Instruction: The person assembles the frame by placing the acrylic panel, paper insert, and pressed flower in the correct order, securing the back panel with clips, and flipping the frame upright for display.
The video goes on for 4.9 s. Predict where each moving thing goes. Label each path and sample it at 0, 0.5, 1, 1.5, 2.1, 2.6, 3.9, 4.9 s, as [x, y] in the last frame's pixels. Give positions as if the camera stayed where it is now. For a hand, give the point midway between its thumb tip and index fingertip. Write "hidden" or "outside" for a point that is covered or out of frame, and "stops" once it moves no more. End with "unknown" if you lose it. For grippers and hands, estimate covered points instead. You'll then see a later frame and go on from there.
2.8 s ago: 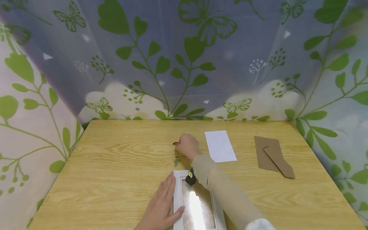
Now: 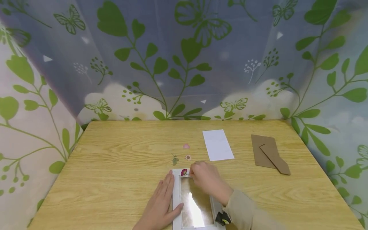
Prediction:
red pressed flower with stem: [184, 172] [187, 187] stops
pink pressed flower: [186, 146] [186, 146] [186, 146] [186, 146] [186, 146] [186, 146] [186, 146] [195, 189]
right hand: [193, 172] [196, 188] [194, 189] [192, 168] [188, 141] [185, 143] [186, 144] [196, 186]

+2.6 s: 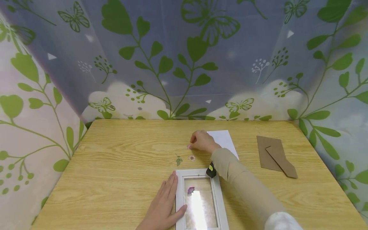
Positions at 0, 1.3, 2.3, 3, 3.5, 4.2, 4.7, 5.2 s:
pink pressed flower: [190, 146] [190, 146] [199, 192] [202, 192] stops
right hand: [189, 144] [190, 144] [200, 188] [201, 183] [203, 187] [203, 185] [197, 160] [191, 155]

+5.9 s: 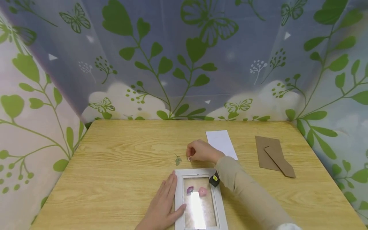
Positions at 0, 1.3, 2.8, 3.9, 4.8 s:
small pale purple pressed daisy: [190, 158] [195, 196] [191, 210] [192, 212] [192, 212]
right hand: [190, 156] [197, 191] [192, 203] [177, 149] [188, 152]

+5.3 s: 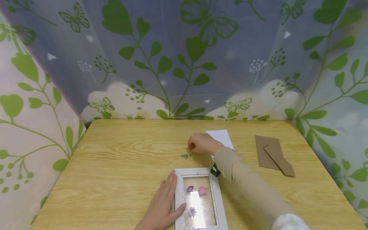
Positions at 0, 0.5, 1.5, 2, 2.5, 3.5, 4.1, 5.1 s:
green pressed leaf sprig: [185, 156] [186, 154] [186, 156] [187, 155] [187, 153] [202, 196] [202, 204] [203, 200]
right hand: [191, 148] [196, 150] [194, 154] [196, 152] [195, 153] [209, 195] [211, 206] [211, 179]

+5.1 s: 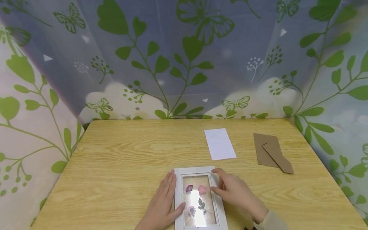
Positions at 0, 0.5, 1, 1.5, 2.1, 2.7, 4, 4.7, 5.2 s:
white picture frame with clear pane: [199, 200] [199, 199] [198, 197] [197, 192] stops
white paper insert: [220, 144] [220, 144] [220, 144] [220, 144] [220, 144] [219, 144] [225, 151] stops
right hand: [210, 178] [211, 174] [211, 172] [210, 168] [221, 152] [221, 139] [229, 154] [230, 153] [233, 145]

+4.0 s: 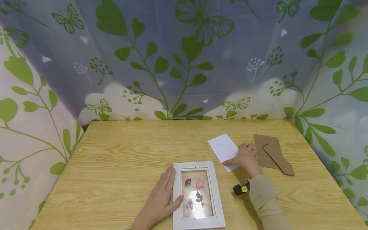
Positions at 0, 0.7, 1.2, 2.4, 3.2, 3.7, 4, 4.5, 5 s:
white paper insert: [225, 152] [226, 151] [225, 150] [205, 173] [200, 192] stops
right hand: [229, 156] [230, 154] [233, 146] [216, 168] [210, 185] [210, 184] [210, 183] [207, 188] [196, 203]

